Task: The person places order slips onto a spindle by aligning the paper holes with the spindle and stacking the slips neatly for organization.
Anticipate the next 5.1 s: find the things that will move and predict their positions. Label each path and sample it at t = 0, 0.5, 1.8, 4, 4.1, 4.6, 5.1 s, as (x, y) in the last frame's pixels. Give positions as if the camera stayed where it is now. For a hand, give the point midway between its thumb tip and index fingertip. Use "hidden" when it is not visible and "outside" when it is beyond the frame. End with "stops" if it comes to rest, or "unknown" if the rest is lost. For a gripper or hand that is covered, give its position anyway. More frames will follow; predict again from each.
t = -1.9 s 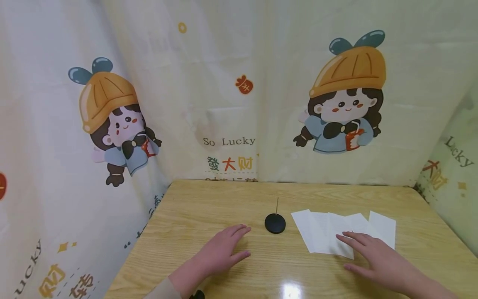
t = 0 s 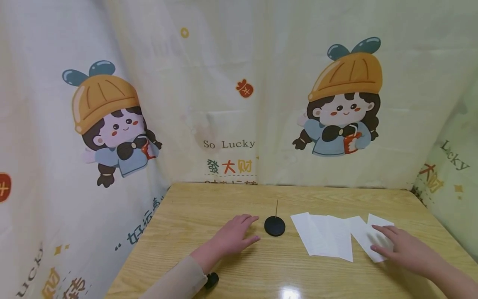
white paper order slip: (379, 227) (379, 227) (381, 232) hidden (381, 234) (382, 237) (377, 233)
left hand: (259, 230) (265, 226) (273, 226) stops
right hand: (376, 241) (382, 238) (391, 229) unknown

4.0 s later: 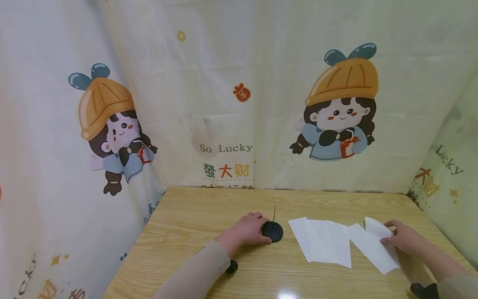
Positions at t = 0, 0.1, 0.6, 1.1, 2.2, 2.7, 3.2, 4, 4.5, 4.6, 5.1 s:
white paper order slip: hidden (380, 239) (381, 242) (375, 237) (348, 237) (343, 238) (333, 236) (316, 234) (306, 229) (304, 228) (296, 227)
left hand: (271, 235) (271, 235) (270, 234) (270, 235) (267, 235) (266, 229) (265, 225) (265, 219) (269, 215) (270, 214) (273, 210)

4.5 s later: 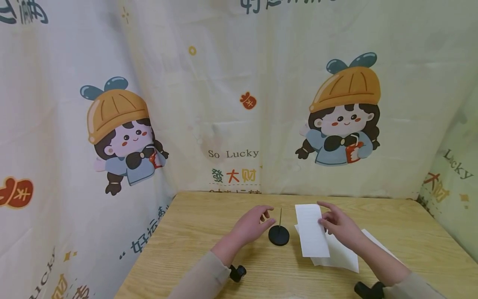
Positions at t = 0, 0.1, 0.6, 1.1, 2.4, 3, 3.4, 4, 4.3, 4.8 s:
white paper order slip: (311, 231) (309, 230) (301, 229) (294, 228) (290, 228) stops
left hand: (275, 217) (276, 216) (278, 212) stops
right hand: (319, 214) (318, 213) (309, 212) (301, 212) (299, 212) (299, 212) (299, 212) (300, 213) stops

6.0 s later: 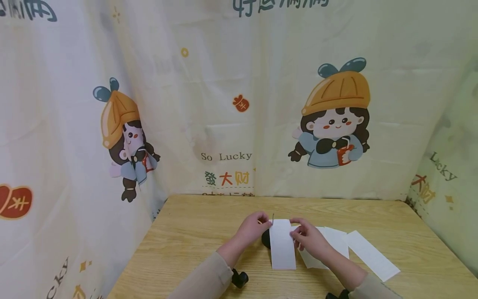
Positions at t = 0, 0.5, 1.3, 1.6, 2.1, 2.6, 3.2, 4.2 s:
white paper order slip: (282, 244) (282, 250) (283, 256) stops
left hand: (271, 226) (270, 231) (269, 239) stops
right hand: (290, 230) (290, 235) (289, 241) (289, 241) (294, 240) (318, 238) (354, 237) (360, 237)

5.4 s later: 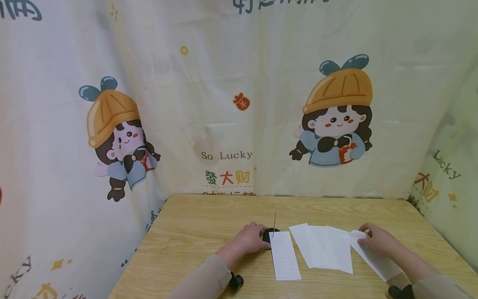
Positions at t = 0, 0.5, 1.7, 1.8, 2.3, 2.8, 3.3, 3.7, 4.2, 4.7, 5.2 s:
white paper order slip: (374, 258) (373, 255) (368, 255) (366, 255) (352, 253) (337, 253) (321, 246) (309, 241) (297, 235) (292, 236) (289, 237)
left hand: (270, 241) (270, 241) (270, 241) (270, 241) (269, 238) (267, 235) (266, 227) (271, 221) (273, 214) (278, 215) (277, 216)
right hand: (362, 238) (366, 234) (365, 232) (363, 233) (349, 232) (333, 231) (319, 224) (309, 218) (299, 213) (293, 213) (293, 214)

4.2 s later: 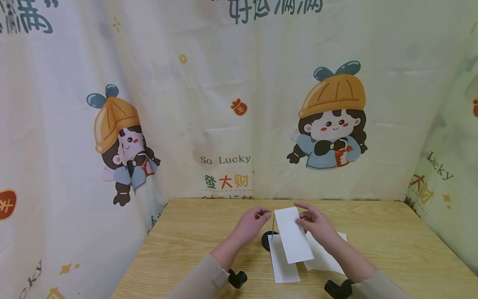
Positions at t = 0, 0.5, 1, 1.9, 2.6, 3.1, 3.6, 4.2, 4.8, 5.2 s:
white paper order slip: (293, 235) (288, 235) (285, 235) (283, 236) (283, 237) (283, 237) (282, 238) (284, 239) (285, 249) (285, 254)
left hand: (271, 215) (276, 217) (275, 218) (273, 219) (271, 217) (271, 217) (272, 217) (271, 220) (272, 229) (271, 235)
right hand: (296, 214) (291, 215) (291, 216) (289, 217) (290, 217) (290, 217) (290, 218) (290, 220) (289, 229) (289, 236)

